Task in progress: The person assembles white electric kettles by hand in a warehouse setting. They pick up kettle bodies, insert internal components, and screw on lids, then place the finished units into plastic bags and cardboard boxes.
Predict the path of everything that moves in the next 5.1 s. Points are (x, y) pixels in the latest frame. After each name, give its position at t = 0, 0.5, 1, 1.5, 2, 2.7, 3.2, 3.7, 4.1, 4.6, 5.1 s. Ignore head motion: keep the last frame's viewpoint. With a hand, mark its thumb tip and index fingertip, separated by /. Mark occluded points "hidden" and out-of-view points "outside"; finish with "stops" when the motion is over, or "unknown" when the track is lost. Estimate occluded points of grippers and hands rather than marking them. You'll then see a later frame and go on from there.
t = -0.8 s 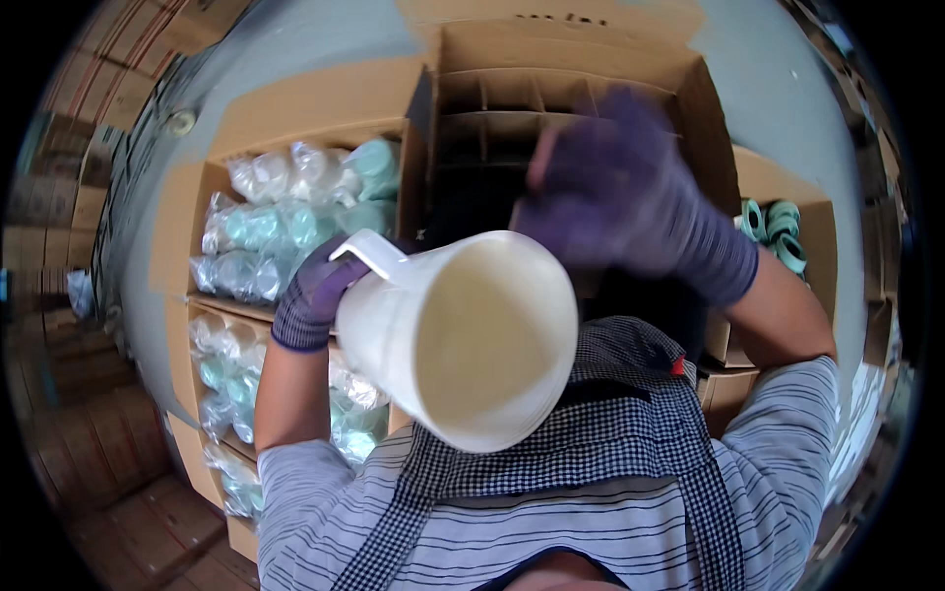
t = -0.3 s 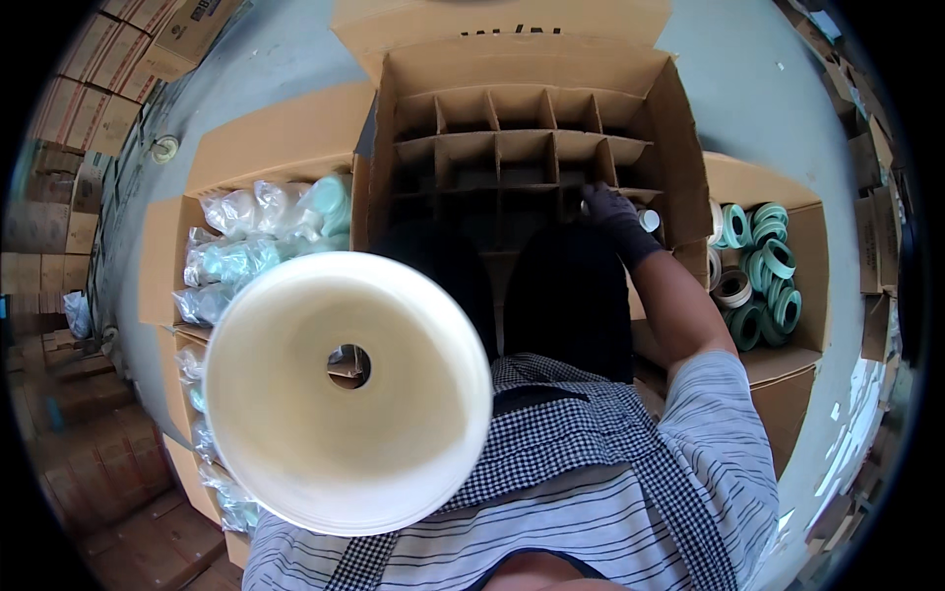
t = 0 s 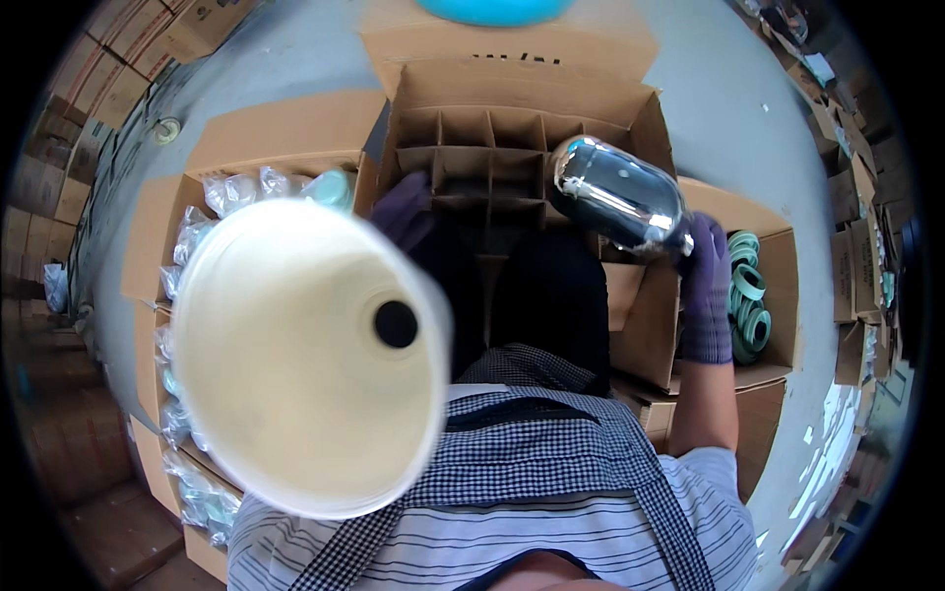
white kettle body with handle: (310, 355) (387, 446) (380, 331) (532, 363) (658, 368) (638, 365) (656, 323) (635, 328) (624, 334) (629, 345) (544, 326)
silver glass vacuum liner: (617, 195) (505, 294) (612, 367) (417, 369) (598, 359) (588, 367) (604, 301) (555, 304) (560, 310) (566, 318) (573, 327)
beige cup lid: hidden hidden hidden (297, 277) (297, 277) (297, 277) (322, 276) (275, 258) (531, 338) (551, 341) hidden
left hand: (376, 315)/(383, 282) (326, 344)/(329, 303) (305, 288)/(309, 267) (440, 330)/(439, 282) (589, 459)/(580, 335) (548, 434)/(568, 347) (318, 259)/(309, 263) (293, 256)/(265, 254) (520, 333)/(525, 294) (509, 392)/(552, 304) (499, 301)/(501, 274)
right hand: (684, 224)/(679, 219) (574, 379)/(581, 260) (676, 403)/(673, 334) (593, 404)/(617, 326) (637, 333)/(635, 285) (649, 325)/(652, 280) (650, 322)/(655, 282) (643, 334)/(648, 293) (649, 345)/(655, 305) (651, 353)/(651, 318) (704, 319)/(671, 336)

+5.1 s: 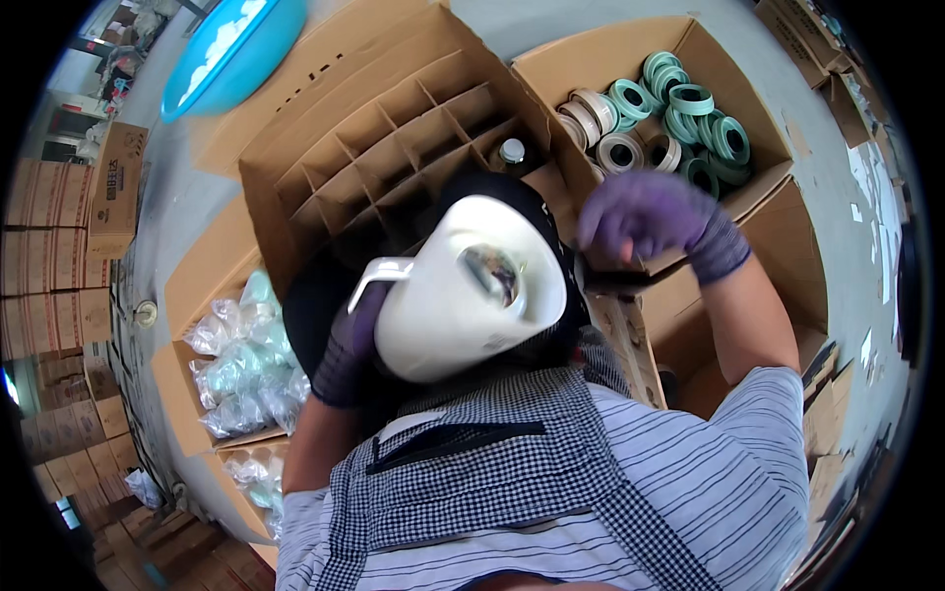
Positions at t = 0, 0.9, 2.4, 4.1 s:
white kettle body with handle: (461, 293) (464, 265) (470, 362) (461, 359)
silver glass vacuum liner: (492, 276) (505, 250) hidden hidden
beige threaded base cap: hidden (666, 128) (544, 391) (518, 388)
left hand: (396, 300)/(396, 272) (378, 262)/(395, 249) (397, 342)/(391, 306) (400, 351)/(387, 315)
right hand: (608, 190)/(591, 228) (672, 124)/(633, 118) (571, 456)/(467, 332) (566, 473)/(436, 251)

